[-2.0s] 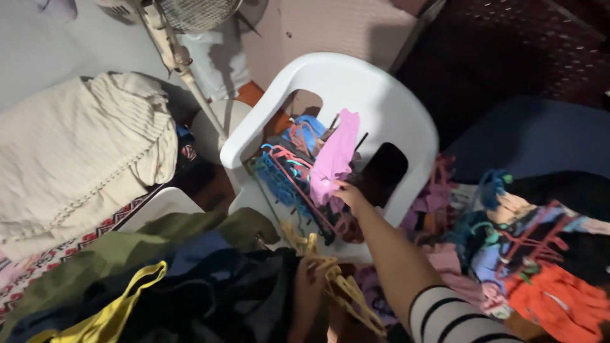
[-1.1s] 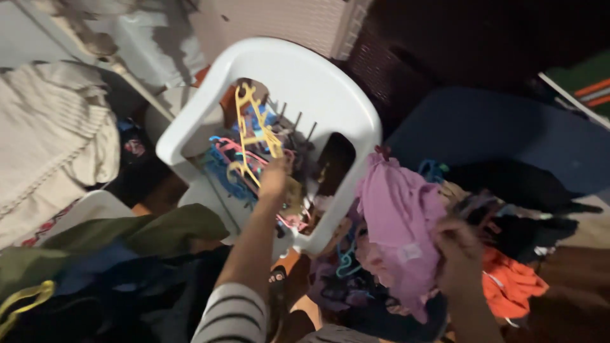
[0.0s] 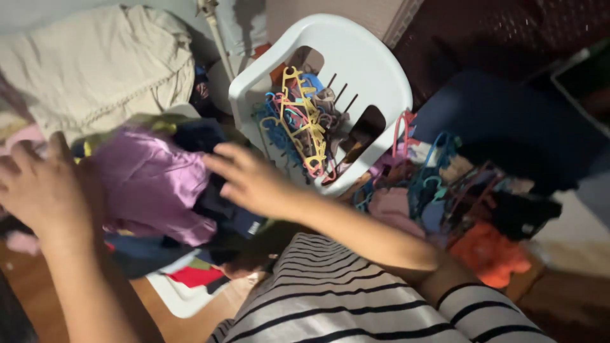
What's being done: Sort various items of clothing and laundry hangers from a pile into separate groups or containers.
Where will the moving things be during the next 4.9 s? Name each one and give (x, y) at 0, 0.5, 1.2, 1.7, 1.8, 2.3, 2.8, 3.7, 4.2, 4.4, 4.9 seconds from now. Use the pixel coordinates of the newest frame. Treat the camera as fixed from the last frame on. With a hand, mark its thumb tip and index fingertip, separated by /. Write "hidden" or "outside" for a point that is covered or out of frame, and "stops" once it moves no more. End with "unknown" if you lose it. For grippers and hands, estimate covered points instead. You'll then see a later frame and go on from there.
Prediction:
lilac-pink garment: (152, 183) (206, 180) (197, 236) stops
red and black hangers with clothespins: (472, 200) (472, 200) (472, 200) (509, 220) (515, 228) (544, 283) outside (510, 287) (501, 282) (511, 277) (500, 281)
small pale pink garment: hidden hidden hidden hidden hidden hidden (529, 225) (482, 263) (463, 258) (448, 248) (437, 267)
large black garment: (524, 214) (524, 214) (524, 214) (524, 214) (524, 214) (599, 257) (581, 322) (456, 298) (451, 296) (458, 240) (450, 233)
orange garment: (489, 254) (489, 254) (489, 254) (489, 254) (489, 254) (547, 326) outside (459, 336) (457, 333) (453, 326) (468, 341)
left hand: (102, 157)/(78, 148) (195, 163)/(172, 136) (430, 215)/(426, 204) (464, 235)/(468, 228) (458, 232)/(463, 225) (518, 245)/(556, 206) (497, 212)/(514, 197) (491, 250)/(495, 238) (476, 237)/(474, 229) (444, 213)/(436, 204) (466, 258)/(461, 248)
right hand: (227, 189)/(210, 160) (231, 223)/(218, 188) (464, 259)/(472, 247) (490, 222)/(503, 215) (496, 223)/(504, 214) (554, 271)/(544, 262) outside (512, 249)/(510, 233) (503, 268)/(498, 257) (528, 249)/(523, 243) (517, 253)/(525, 225)

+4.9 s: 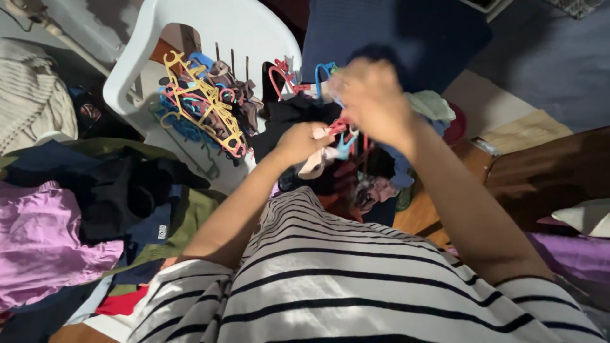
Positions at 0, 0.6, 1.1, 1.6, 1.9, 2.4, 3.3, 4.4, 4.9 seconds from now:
red and black hangers with clothespins: (357, 143) (337, 156) (332, 118) (322, 120) (330, 122) (337, 118) (410, 86) (416, 80) (367, 63)
small pale pink garment: (315, 160) (297, 161) (116, 193) outside outside stops
dark gray garment: hidden hidden (203, 180) (89, 216) (100, 222) (184, 190) stops
large black garment: (291, 119) (292, 118) (282, 147) (266, 144) (274, 144) (271, 142) (290, 132) (315, 134) (126, 151)
orange garment: (338, 203) (336, 203) (317, 195) (319, 196) (327, 199) (320, 198) (327, 177) (360, 178) (341, 172)
left hand: (334, 140)/(331, 135) (312, 147)/(310, 137) (115, 137)/(117, 136) outside outside (338, 159)/(336, 135) (350, 135)/(337, 135) (293, 107)/(280, 101) outside
right hand: (346, 108)/(335, 78) (327, 144)/(317, 135) (324, 93)/(326, 88) (318, 81)/(318, 79) (330, 85)/(333, 83) (331, 98)/(332, 92) (380, 109)/(381, 109) (397, 121)/(396, 89) (360, 117)/(356, 96)

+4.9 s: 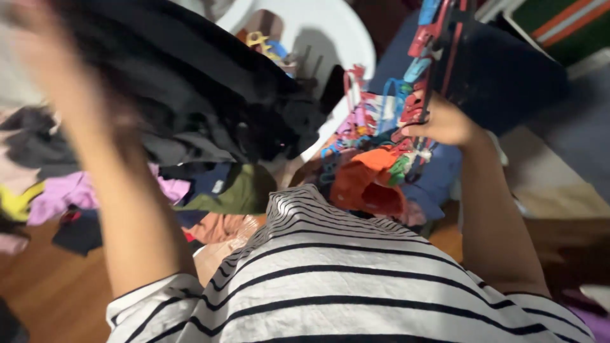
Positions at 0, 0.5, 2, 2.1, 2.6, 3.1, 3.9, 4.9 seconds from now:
red and black hangers with clothespins: (431, 81) (408, 84) (419, 98) (423, 100) (445, 109) (432, 94) (361, 76) (254, 51)
large black garment: (195, 91) hidden (152, 125) stops
orange garment: (368, 181) (365, 180) (369, 191) (374, 190) (373, 195) (363, 197) (238, 169) (85, 171)
right hand: (405, 133)/(406, 112) (388, 132)/(391, 99) (413, 131)/(395, 130) (417, 126)/(402, 126) (428, 118)/(427, 111) (393, 170)/(403, 112) (351, 144)/(357, 97) (264, 105)/(262, 79)

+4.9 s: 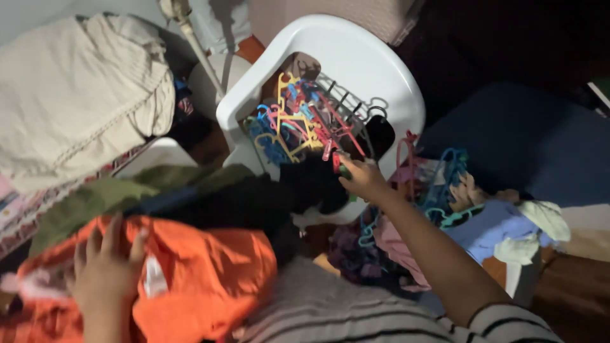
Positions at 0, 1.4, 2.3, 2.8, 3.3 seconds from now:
red and black hangers with clothespins: (334, 122) hidden (359, 154) stops
orange garment: (162, 278) outside stops
black garment: (310, 186) (356, 178) (225, 235) (192, 230) (225, 222)
left hand: (148, 236)/(114, 214) (350, 256)/(318, 176) (130, 223)/(129, 218) (53, 232)/(63, 239) unknown
right hand: (340, 180)/(339, 151) (422, 154)/(412, 144) (456, 273)/(439, 257) (445, 268)/(430, 254) (473, 268)/(463, 258)

